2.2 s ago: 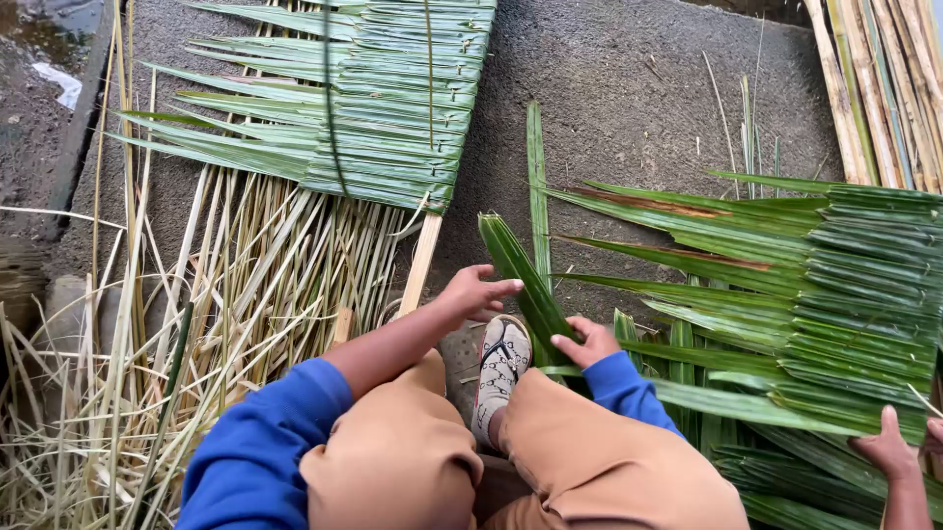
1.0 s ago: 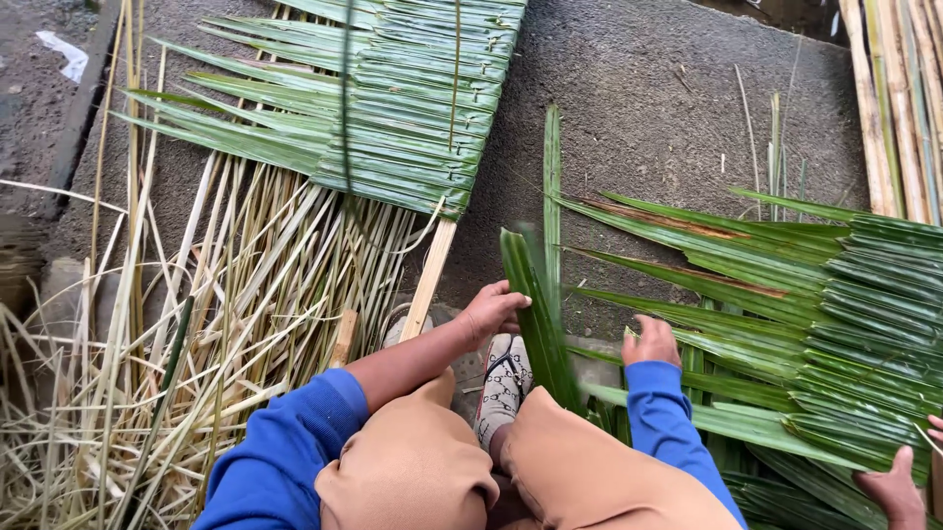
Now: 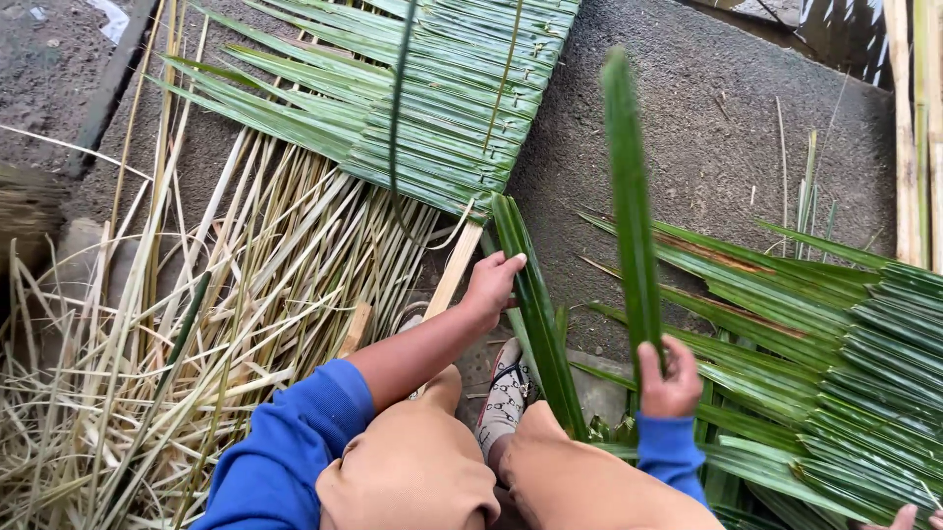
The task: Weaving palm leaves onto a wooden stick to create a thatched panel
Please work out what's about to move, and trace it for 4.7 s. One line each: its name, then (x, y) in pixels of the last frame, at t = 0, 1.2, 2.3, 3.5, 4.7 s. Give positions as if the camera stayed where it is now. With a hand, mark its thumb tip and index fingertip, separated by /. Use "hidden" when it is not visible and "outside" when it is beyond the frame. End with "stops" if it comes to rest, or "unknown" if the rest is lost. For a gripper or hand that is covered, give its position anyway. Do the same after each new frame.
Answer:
broad green palm leaf: (538, 317) (552, 308) (430, 293) (457, 244) (460, 241)
long green palm leaf: (634, 221) (569, 294) (423, 278) (448, 227) (452, 226)
left hand: (528, 257)/(528, 261) (559, 256)/(548, 246) (308, 250)/(301, 255) (393, 209)/(383, 220) (456, 246)/(449, 250)

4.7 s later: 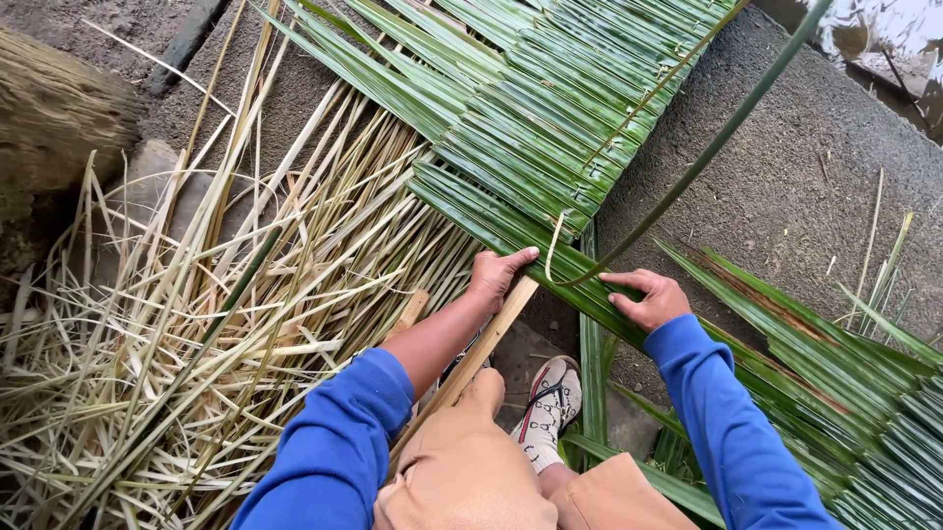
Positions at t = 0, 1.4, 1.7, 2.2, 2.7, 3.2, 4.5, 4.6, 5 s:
broad green palm leaf: (538, 253) (525, 243) (508, 233) (485, 221) (477, 213) (476, 216) (477, 220) (477, 219) (475, 208)
long green palm leaf: (542, 241) (525, 231) (508, 221) (490, 209) (484, 201) (482, 203) (485, 209) (485, 207) (481, 196)
left hand: (530, 256)/(519, 257) (530, 259)/(518, 262) (530, 257)/(518, 263) (538, 255)/(517, 265) (505, 221)/(498, 225) (460, 188)/(446, 196) (465, 193)/(452, 213) (469, 187)/(455, 206) (496, 210)/(478, 222)
right hand: (610, 298)/(605, 273) (549, 285)/(564, 264) (554, 257)/(552, 269) (547, 241)/(549, 244) (550, 246)/(553, 247) (551, 244)/(551, 245) (562, 248)/(554, 251) stops

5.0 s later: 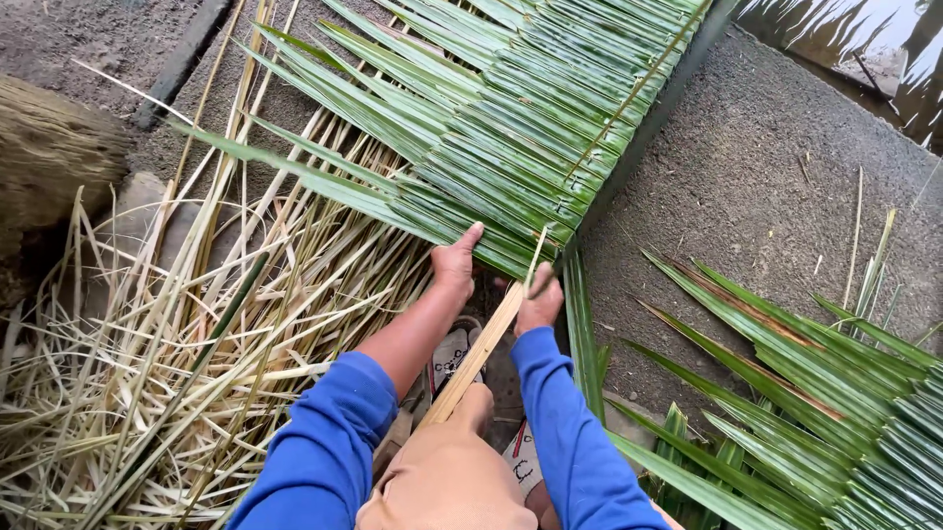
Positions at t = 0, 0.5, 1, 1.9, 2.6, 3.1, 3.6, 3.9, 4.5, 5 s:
thatched palm panel on wooden stick: (557, 118) (546, 119) (551, 124) (549, 122) (548, 113) (549, 113) (549, 112) (546, 113) (550, 107) (544, 100)
broad green palm leaf: (460, 228) (448, 234) (457, 226) (457, 217) (461, 211) (459, 213) (459, 210) (459, 210) (461, 209) (453, 202)
thin stitching strip: (656, 118) (656, 118) (656, 118) (656, 118) (733, 124) (766, 100) (793, 252) (731, 276) (599, 300) (471, 282)
left hand: (480, 230)/(465, 241) (475, 234)/(461, 249) (516, 237)/(501, 248) (518, 232)/(495, 245) (516, 233)/(498, 242) (517, 235)/(497, 243) (517, 233)/(500, 242) (518, 234)/(498, 244) (518, 234)/(497, 242) (514, 221)/(499, 234)
right hand: (545, 260)/(535, 263) (541, 270)/(532, 267) (554, 240)/(550, 250) (561, 237)/(572, 241) (578, 170)/(576, 170) (595, 173)/(595, 174) (556, 232)/(556, 230) (550, 235)/(551, 233) (541, 242)/(545, 242) (575, 246)/(580, 240)

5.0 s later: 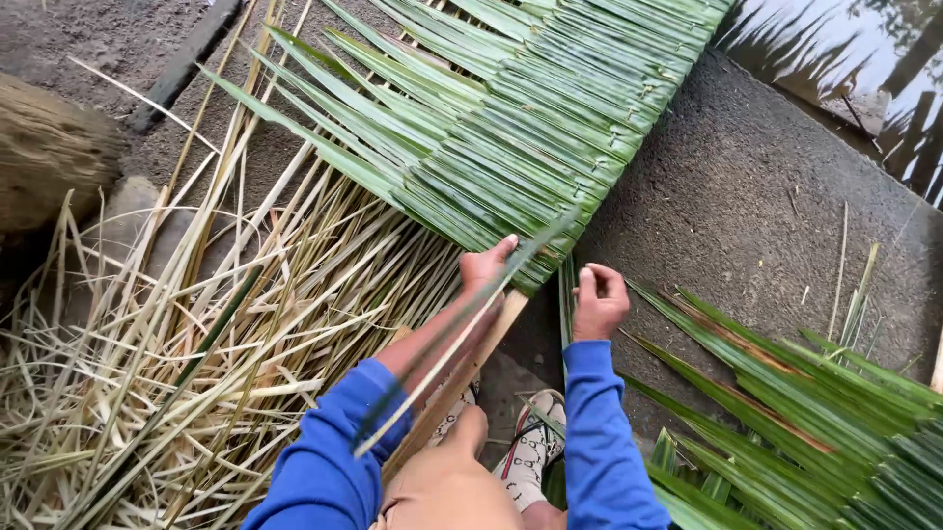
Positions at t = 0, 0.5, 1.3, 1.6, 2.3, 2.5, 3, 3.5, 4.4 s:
thin stitching strip: (471, 302) (375, 195) (449, 305) (445, 301) (525, 328) (535, 324) (528, 331) (565, 344) (612, 198)
left hand: (518, 243)/(502, 255) (535, 220)/(515, 232) (528, 225)/(513, 238) (530, 220)/(512, 238) (529, 224)/(513, 238) (530, 224)/(513, 237) (514, 243)/(496, 256) (514, 247)/(495, 261) (512, 249)/(498, 265)
right hand: (578, 271)/(583, 266) (543, 251)/(546, 238) (543, 280)/(537, 275) (525, 270)/(526, 269) (520, 278)/(524, 268) (529, 274)/(537, 266) (527, 271)/(535, 267) (530, 274)/(533, 275) (665, 227)/(683, 212)

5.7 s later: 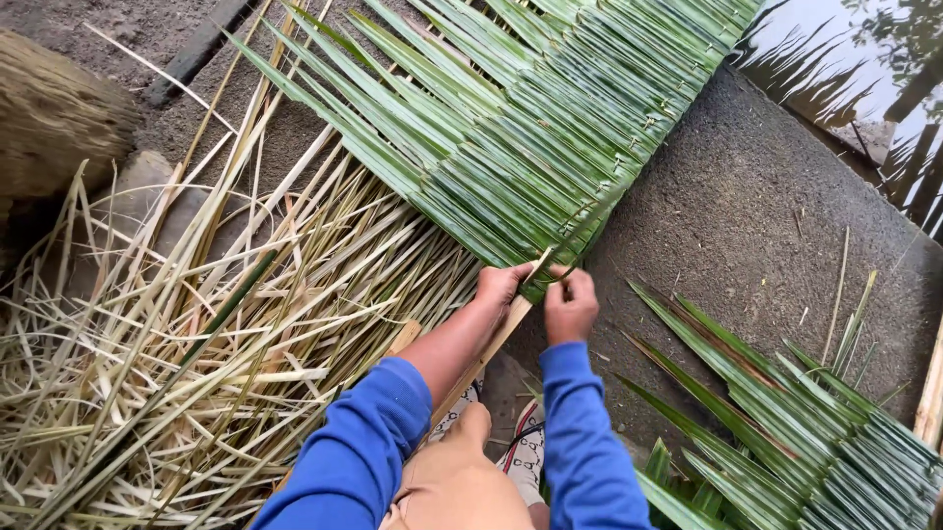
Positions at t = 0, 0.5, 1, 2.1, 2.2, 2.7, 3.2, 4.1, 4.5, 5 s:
thin stitching strip: (582, 221) (590, 217) (585, 220) (611, 206) (613, 207) (616, 202) (643, 181) (660, 168) (534, 149) (639, 195)
right hand: (554, 278)/(553, 267) (530, 281)/(533, 288) (528, 288)/(532, 281) (530, 282)/(532, 283) (528, 285)/(529, 286) (503, 325)/(518, 325) (528, 288)/(528, 287) (518, 309)/(518, 291) (497, 323)/(500, 328) (507, 323)/(505, 311)

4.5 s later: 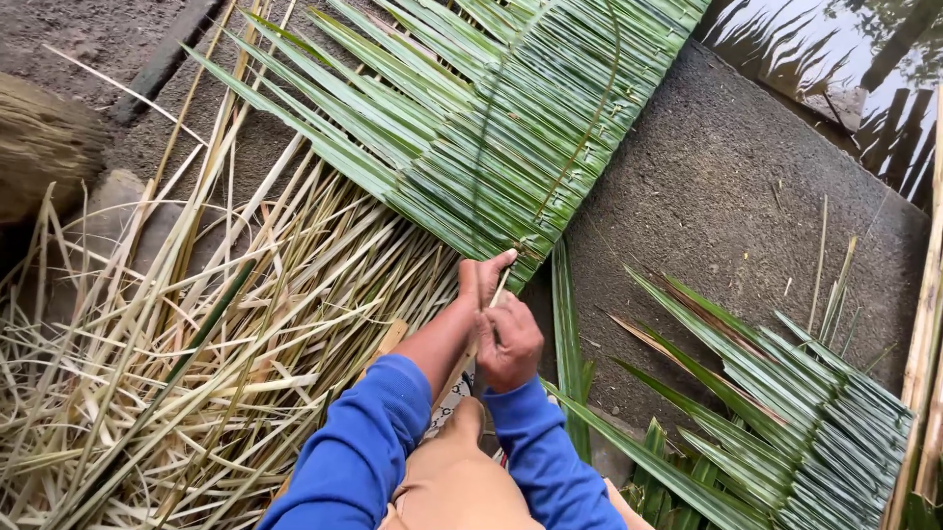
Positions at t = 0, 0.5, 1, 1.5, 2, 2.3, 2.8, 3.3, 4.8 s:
thatched palm panel on wooden stick: (536, 125) (533, 128) (529, 130) (538, 126) (553, 114) (582, 105) (564, 83) (560, 99) (571, 124)
broad green palm leaf: (445, 224) (442, 226) (442, 225) (446, 220) (457, 220) (478, 211) (505, 148) (504, 168) (519, 181)
thin stitching strip: (483, 132) (593, 171) (471, 179) (469, 205) (492, 123) stops
long green palm leaf: (567, 339) (567, 339) (567, 339) (567, 339) (567, 339) (567, 339) (567, 339) (567, 339) (638, 400)
left hand: (515, 259)/(500, 266) (514, 261)/(498, 272) (516, 254)/(501, 264) (516, 255)/(503, 265) (511, 310)/(511, 330) (535, 302)/(529, 319) (571, 242)/(561, 259) (553, 264)/(538, 247) (592, 351)/(586, 340)
right hand: (477, 313)/(482, 317) (489, 313)/(486, 301) (487, 302)/(484, 328) (479, 311)/(480, 338) (542, 300)/(575, 279) (568, 290)/(569, 287) (588, 289)/(585, 291) (573, 322)/(584, 325) outside

